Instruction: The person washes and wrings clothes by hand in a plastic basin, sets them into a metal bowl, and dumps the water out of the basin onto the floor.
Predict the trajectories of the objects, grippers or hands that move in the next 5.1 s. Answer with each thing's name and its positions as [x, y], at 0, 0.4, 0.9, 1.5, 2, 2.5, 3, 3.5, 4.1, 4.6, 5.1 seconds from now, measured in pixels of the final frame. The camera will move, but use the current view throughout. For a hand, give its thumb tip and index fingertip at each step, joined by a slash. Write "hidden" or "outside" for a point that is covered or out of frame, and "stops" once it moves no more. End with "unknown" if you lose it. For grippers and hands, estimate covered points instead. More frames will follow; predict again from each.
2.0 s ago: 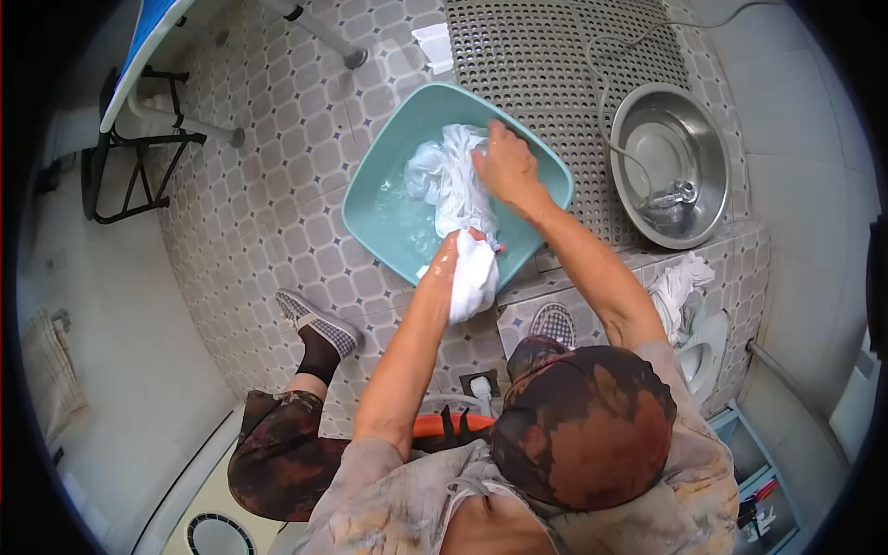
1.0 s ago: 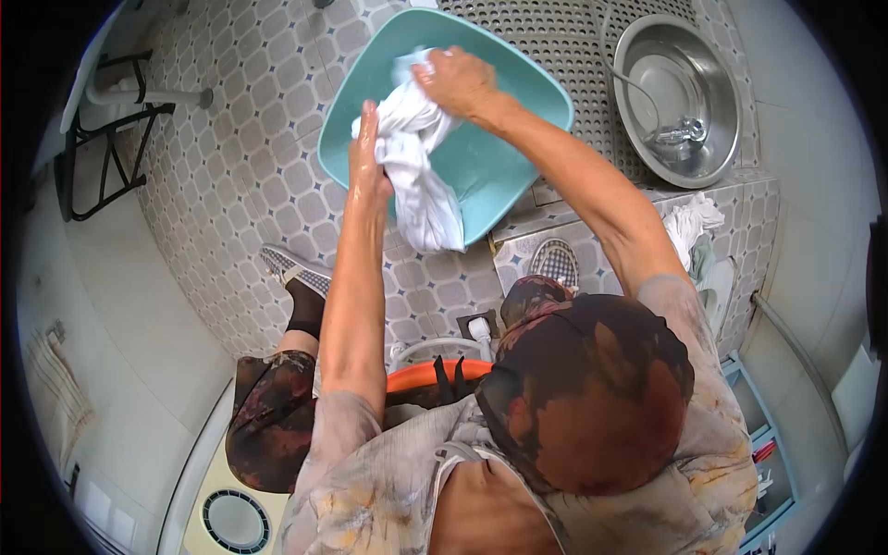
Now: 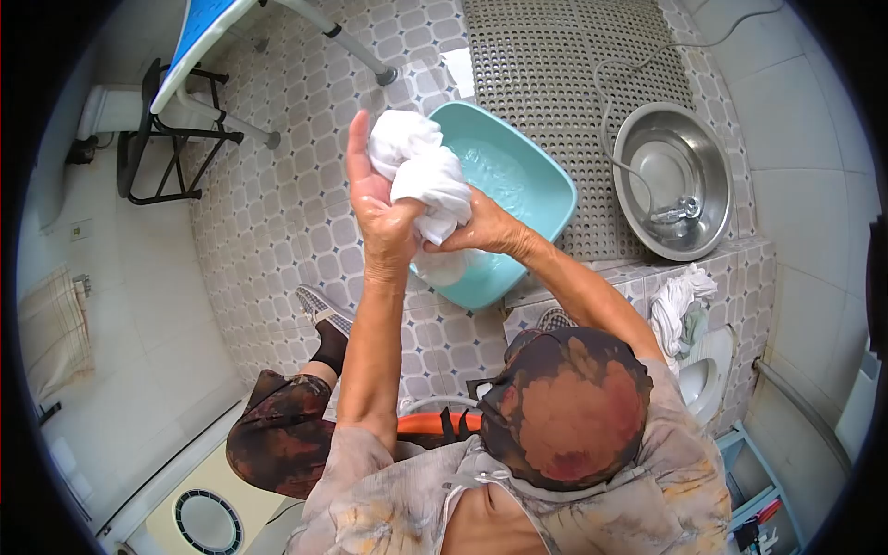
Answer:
white garment: [426, 187] [413, 201] [417, 201] [405, 234] [434, 221] [432, 242] [446, 238] [447, 247] [372, 237] [448, 225] [475, 242]
left hand: [428, 181]/[360, 113] [316, 162]/[363, 129] [419, 222]/[432, 178] [346, 222]/[447, 170] [466, 178]/[438, 157] [449, 232]/[465, 195] [482, 213]/[468, 191] [482, 209]/[469, 204] [380, 204]/[362, 208] [484, 259]/[450, 237] [499, 308]/[492, 250]
right hand: [430, 255]/[412, 182] [420, 255]/[391, 187] [410, 200]/[417, 146] [339, 137]/[329, 142] [372, 183]/[380, 147] [366, 209]/[354, 160] [378, 201]/[381, 196] [384, 211]/[388, 209] [464, 211]/[472, 263] [454, 208]/[440, 194] [459, 215]/[450, 217]

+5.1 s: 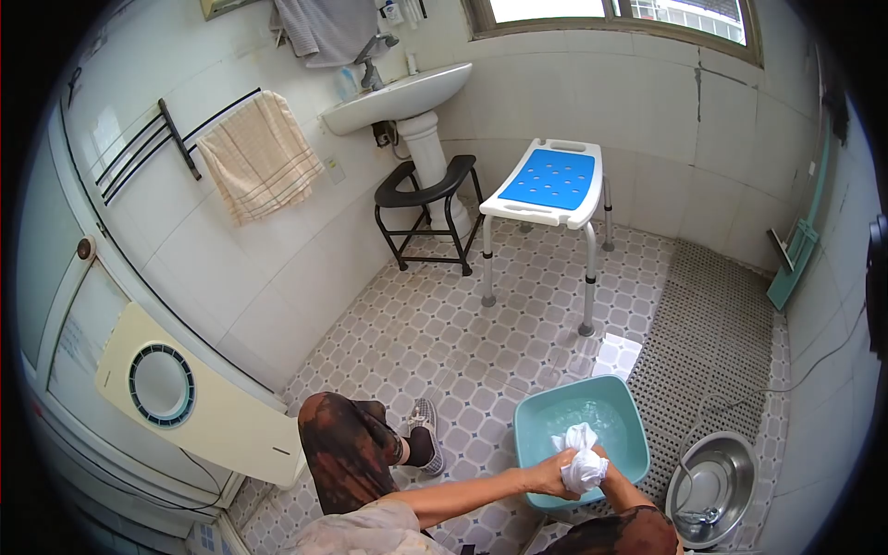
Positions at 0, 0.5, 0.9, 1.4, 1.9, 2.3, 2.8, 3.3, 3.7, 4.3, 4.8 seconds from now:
white garment: [581, 459] [554, 440] [539, 455] [555, 466] [557, 469] [562, 470] [553, 473] [549, 479] [547, 481] [557, 486] [546, 446]
left hand: [575, 498]/[597, 464] [578, 441]/[579, 424] [564, 443]/[584, 437] [592, 455]/[606, 466] [586, 465]/[596, 471] [603, 456]/[616, 468] [584, 473]/[589, 480] [579, 476]/[584, 482] [581, 477]/[585, 482] [603, 472]/[607, 479] [538, 425]/[539, 425]
right hand: [578, 442]/[569, 440] [565, 435]/[553, 439] [596, 428]/[596, 423] [601, 434]/[604, 428] [577, 437]/[593, 418] [620, 431]/[597, 404] [588, 427]/[578, 439] [576, 428]/[573, 442] [578, 431]/[573, 432] [539, 489]/[528, 464] [562, 464]/[564, 444]

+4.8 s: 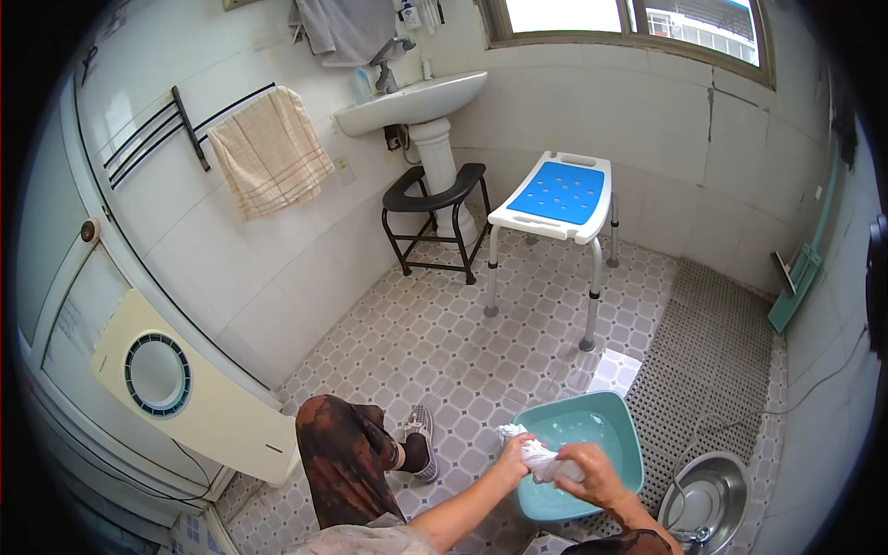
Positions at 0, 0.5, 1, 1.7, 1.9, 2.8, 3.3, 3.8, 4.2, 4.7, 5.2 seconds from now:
white garment: [542, 459] [576, 443] [606, 487] [569, 484] [558, 488] [570, 470] [646, 521] [701, 515] stops
gray-green and white garment: hidden hidden hidden hidden hidden outside outside outside outside [725, 553] [598, 458]
left hand: [535, 437]/[535, 437] [577, 434]/[573, 419] [611, 524]/[622, 506] [552, 524]/[563, 516] [535, 520]/[548, 518] [610, 463]/[611, 467] [679, 490]/[674, 488] [579, 470]/[575, 472] [548, 472]/[546, 473] [555, 529]/[565, 511] [532, 519]/[552, 510]
right hand: [559, 478]/[562, 459] [621, 438]/[620, 436] [615, 424]/[604, 425] [588, 422]/[577, 422] [577, 426]/[568, 428] [650, 443]/[644, 433] [713, 535]/[702, 506] [728, 548]/[723, 548] outside unknown

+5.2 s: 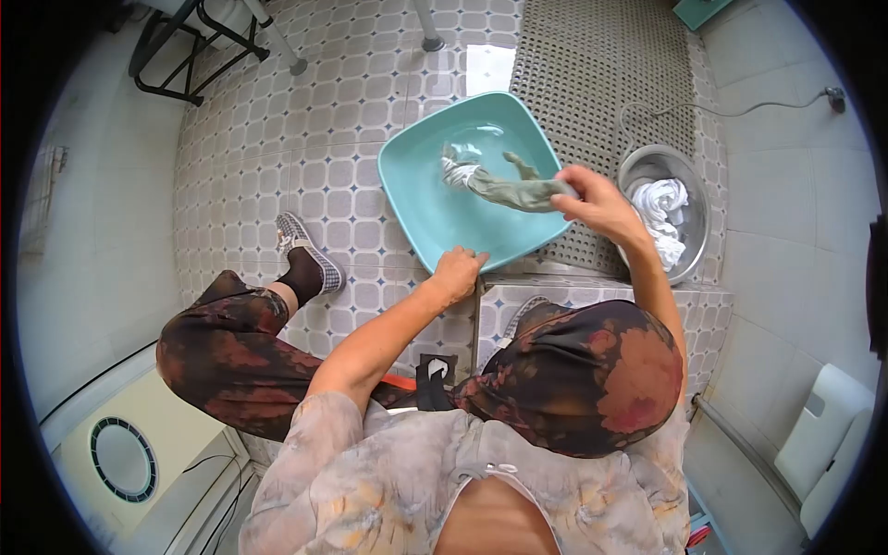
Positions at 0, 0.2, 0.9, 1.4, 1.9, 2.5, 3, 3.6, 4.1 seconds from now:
gray-green and white garment: [508, 185] [462, 180] [447, 202] [467, 198] [461, 193] [467, 211] [466, 193] [471, 214] [471, 196]
left hand: [468, 274]/[485, 255] [467, 277]/[484, 255] [437, 175]/[456, 179] [442, 183]/[454, 185] [441, 189]/[448, 197] [446, 188]/[460, 188] [436, 188]/[440, 197] [447, 186]/[463, 188] [456, 237]/[452, 208]
right hand: [561, 201]/[557, 186] [495, 203]/[494, 171] [431, 223]/[424, 218] [482, 177]/[485, 168] [473, 212]/[465, 205] [479, 181]/[483, 179] [478, 203]/[473, 193] [472, 181]/[476, 182] [476, 238]/[480, 231]

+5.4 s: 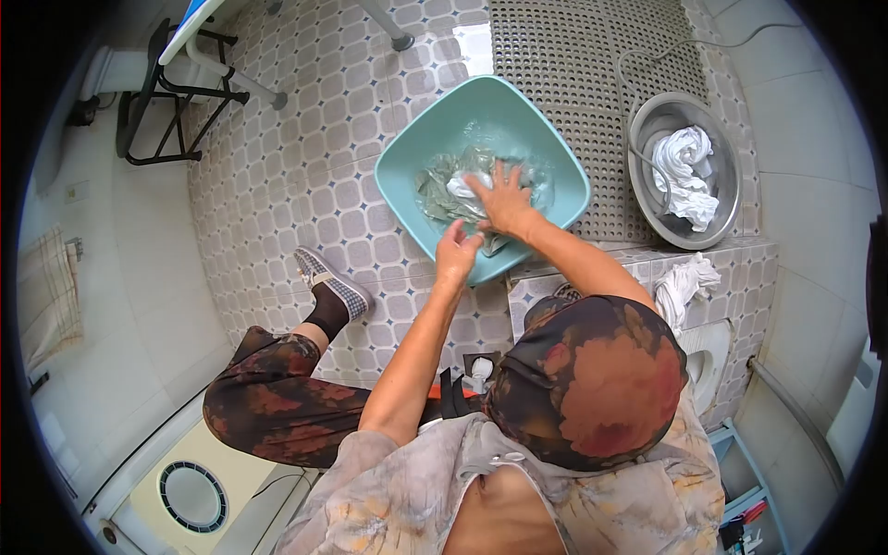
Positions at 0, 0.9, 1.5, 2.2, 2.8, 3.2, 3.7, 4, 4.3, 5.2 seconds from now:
gray-green and white garment: [469, 191] [482, 211] [457, 222] [466, 188] [439, 228] [468, 199] [450, 200] [437, 222] [475, 200] [477, 217]
left hand: [482, 237]/[462, 223] [443, 187]/[458, 188] [442, 196]/[466, 201] [415, 188]/[422, 193] [431, 194]/[455, 190] [426, 186]/[438, 183] [439, 192]/[451, 196] [436, 190]/[461, 192] [438, 184]/[447, 181] [446, 220]/[444, 217]
right hand: [489, 214]/[475, 179] [482, 171]/[491, 163] [458, 222]/[451, 210] [493, 189]/[494, 164] [406, 272]/[420, 253] [486, 174]/[494, 159] [467, 234]/[459, 206] [408, 259]/[417, 243] [488, 172]/[492, 166] [509, 228]/[501, 209]

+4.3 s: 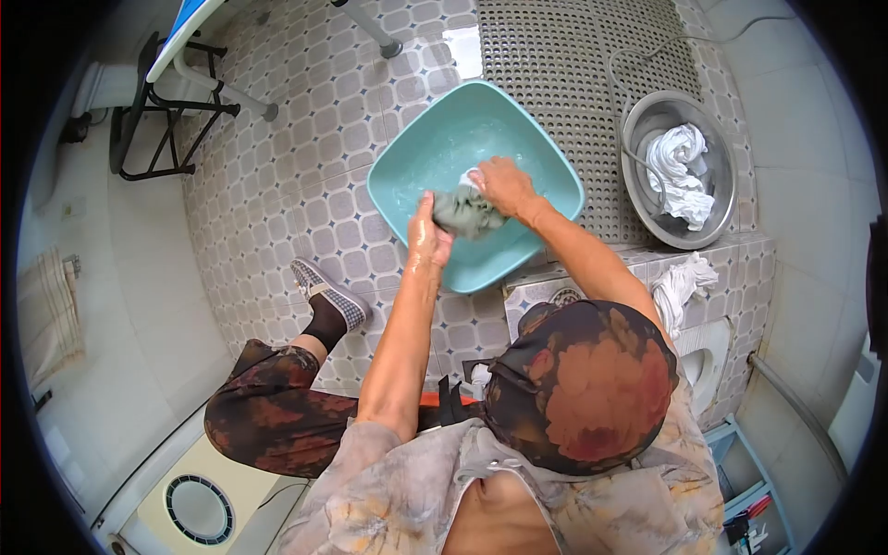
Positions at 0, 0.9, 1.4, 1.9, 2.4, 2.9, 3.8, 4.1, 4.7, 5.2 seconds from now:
gray-green and white garment: [468, 208] [470, 226] [458, 183] [468, 230] [453, 238] [460, 237] [492, 236] [459, 230] [459, 206] [577, 248]
left hand: [430, 194]/[440, 190] [439, 230]/[437, 226] [425, 192]/[412, 174] [451, 213]/[481, 220] [427, 230]/[479, 221] [453, 248]/[486, 233] [490, 244]/[504, 239] [493, 235]/[487, 235] [469, 212]/[453, 202] [539, 256]/[535, 211]
right hand: [480, 179]/[484, 173] [503, 236]/[494, 217] [477, 170]/[477, 137] [487, 254]/[469, 236] [468, 211]/[460, 192] [445, 210]/[433, 205] [484, 219]/[431, 188] [444, 205]/[415, 198] [458, 190]/[457, 181] [595, 226]/[604, 203]

